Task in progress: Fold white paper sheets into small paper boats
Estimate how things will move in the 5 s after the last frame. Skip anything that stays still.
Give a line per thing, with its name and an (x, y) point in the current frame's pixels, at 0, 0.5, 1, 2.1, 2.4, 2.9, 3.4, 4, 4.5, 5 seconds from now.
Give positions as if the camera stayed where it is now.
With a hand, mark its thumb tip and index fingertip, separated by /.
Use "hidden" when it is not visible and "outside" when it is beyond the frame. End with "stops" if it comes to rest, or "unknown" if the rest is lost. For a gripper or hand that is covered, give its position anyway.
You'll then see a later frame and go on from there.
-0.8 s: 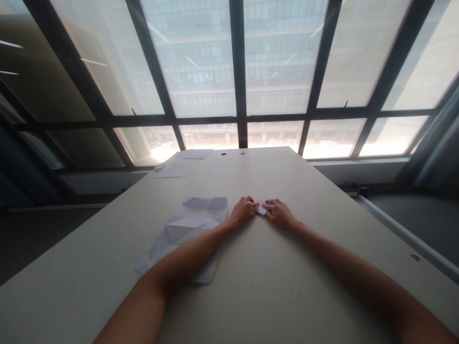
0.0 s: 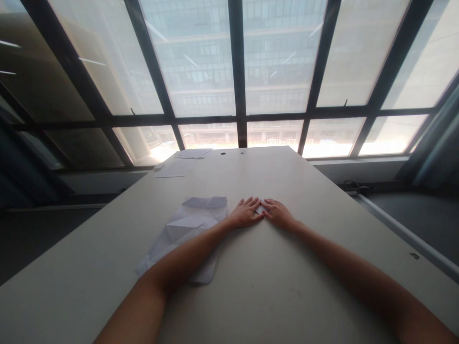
white folded paper boat: (261, 208) (261, 208) (262, 208) (262, 208) (262, 206) (260, 218) stops
left hand: (264, 215)/(262, 201) (264, 215)/(263, 202) (262, 211)/(264, 203) (262, 212)/(263, 203) (264, 212)/(263, 197) (265, 208)/(261, 212) (266, 209)/(260, 215) (264, 206)/(258, 214) stops

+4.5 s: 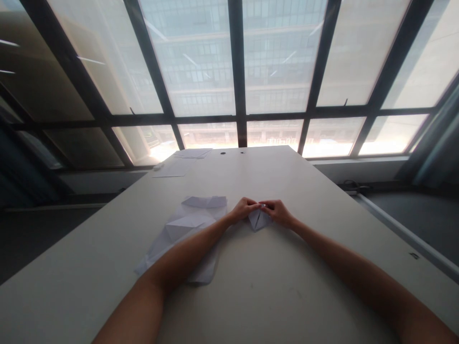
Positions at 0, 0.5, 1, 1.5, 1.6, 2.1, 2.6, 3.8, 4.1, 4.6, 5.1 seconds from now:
white folded paper boat: (259, 219) (259, 219) (259, 218) (260, 219) (260, 220) (259, 221) (260, 214) (259, 198) (253, 198) (260, 209) (262, 212)
left hand: (263, 205)/(260, 213) (263, 204)/(259, 212) (262, 203)/(257, 212) (264, 205)/(258, 212) (265, 206)/(259, 212) (263, 207)/(260, 212) (257, 203)/(257, 208) (254, 195)/(251, 188) (251, 193)/(246, 185) (262, 205)/(261, 201) (261, 201)/(261, 201)
right hand: (260, 207)/(256, 205) (261, 207)/(258, 205) (261, 205)/(259, 204) (261, 206)/(262, 210) (262, 206)/(264, 211) (261, 207)/(263, 214) (266, 205)/(266, 211) (275, 193)/(277, 196) (263, 206)/(265, 204) (262, 208)/(266, 215) (261, 212)/(268, 218)

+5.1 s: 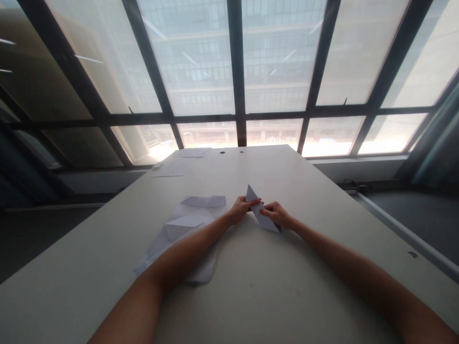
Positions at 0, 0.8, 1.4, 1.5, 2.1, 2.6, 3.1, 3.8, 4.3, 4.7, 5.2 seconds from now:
white folded paper boat: (261, 211) (262, 212) (263, 210) (262, 210) (263, 206) (261, 200) (253, 190) (252, 186) (263, 198) (260, 207) (260, 208)
left hand: (260, 201)/(260, 201) (254, 193)/(257, 196) (260, 201)/(261, 204) (257, 197)/(260, 202) (261, 203)/(261, 206) (260, 203)/(260, 205) (253, 193)/(254, 195) (254, 192)/(253, 195) (264, 203)/(260, 210) (255, 195)/(256, 200) (257, 198)/(259, 200)
right hand: (261, 212)/(267, 217) (261, 212)/(267, 218) (261, 205)/(267, 214) (262, 207)/(267, 214) (262, 203)/(267, 212) (258, 209)/(262, 216) (261, 202)/(262, 212) (261, 203)/(262, 215) (261, 202)/(266, 211) (259, 210)/(267, 219) (258, 212)/(265, 219)

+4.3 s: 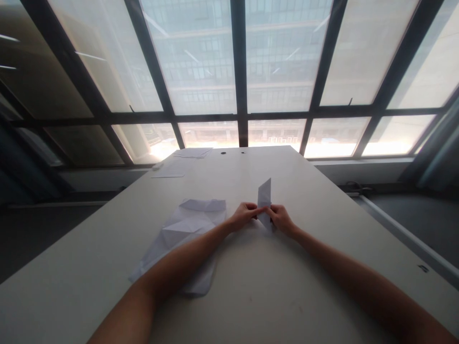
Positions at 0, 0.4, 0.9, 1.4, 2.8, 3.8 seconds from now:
white folded paper boat: (265, 204) (261, 213) (261, 214) (266, 212) (261, 209) (261, 208)
left hand: (265, 209)/(261, 216) (256, 200)/(257, 205) (258, 203)/(260, 205) (266, 211)/(260, 208) (262, 208)/(260, 204) (260, 214)/(262, 212)
right hand: (263, 207)/(267, 217) (260, 216)/(269, 225) (259, 218)/(267, 225) (265, 208)/(267, 216) (266, 209)/(266, 213) (268, 211)/(268, 209)

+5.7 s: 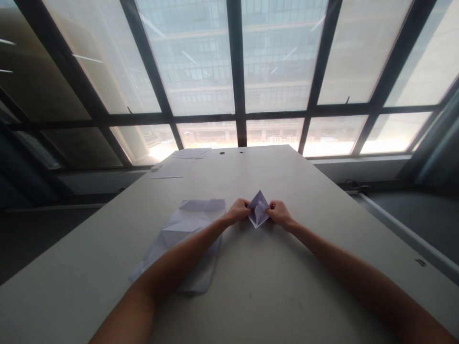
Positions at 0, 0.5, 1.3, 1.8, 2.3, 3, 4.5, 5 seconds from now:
white folded paper boat: (259, 209) (259, 210) (274, 190) (290, 173) stops
creased white paper sheet: (185, 236) (185, 236) (185, 236) (185, 236) (185, 236) (185, 236) (259, 221) (262, 224)
left hand: (254, 212)/(255, 214) (248, 196)/(249, 196) (241, 196)/(243, 194) (242, 199)/(244, 196) (242, 199)/(245, 197) (218, 178)/(222, 177) (231, 200)/(228, 190) (255, 229)/(255, 206)
right hand: (266, 211)/(268, 211) (269, 202)/(271, 203) (276, 187)/(277, 188) (291, 172)/(292, 170) (287, 166)/(291, 167) (220, 205)/(222, 202) (275, 192)/(274, 192) (267, 200)/(264, 190)

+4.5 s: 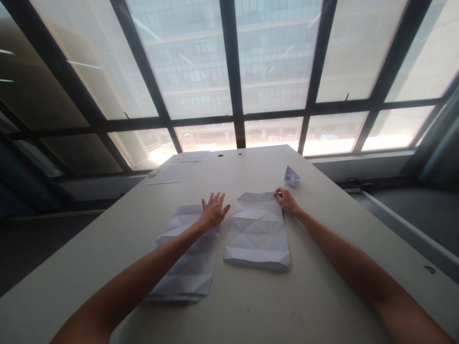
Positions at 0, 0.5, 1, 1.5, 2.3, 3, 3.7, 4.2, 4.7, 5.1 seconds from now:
left hand: (229, 204)/(226, 194) (254, 235)/(255, 211) (255, 234)/(255, 211) (252, 223)/(256, 218) (241, 204)/(239, 209) (245, 211)/(243, 193) (260, 216)/(261, 203) (260, 216)/(260, 203) (252, 218)/(247, 204) (251, 218)/(247, 204)
right hand: (275, 195)/(274, 195) (266, 204)/(263, 194) (262, 232)/(259, 212) (268, 220)/(261, 220) (274, 204)/(273, 204) (270, 212)/(272, 199) (258, 210)/(253, 201) (259, 211)/(258, 202) (260, 211)/(263, 200) (258, 214)/(260, 203)

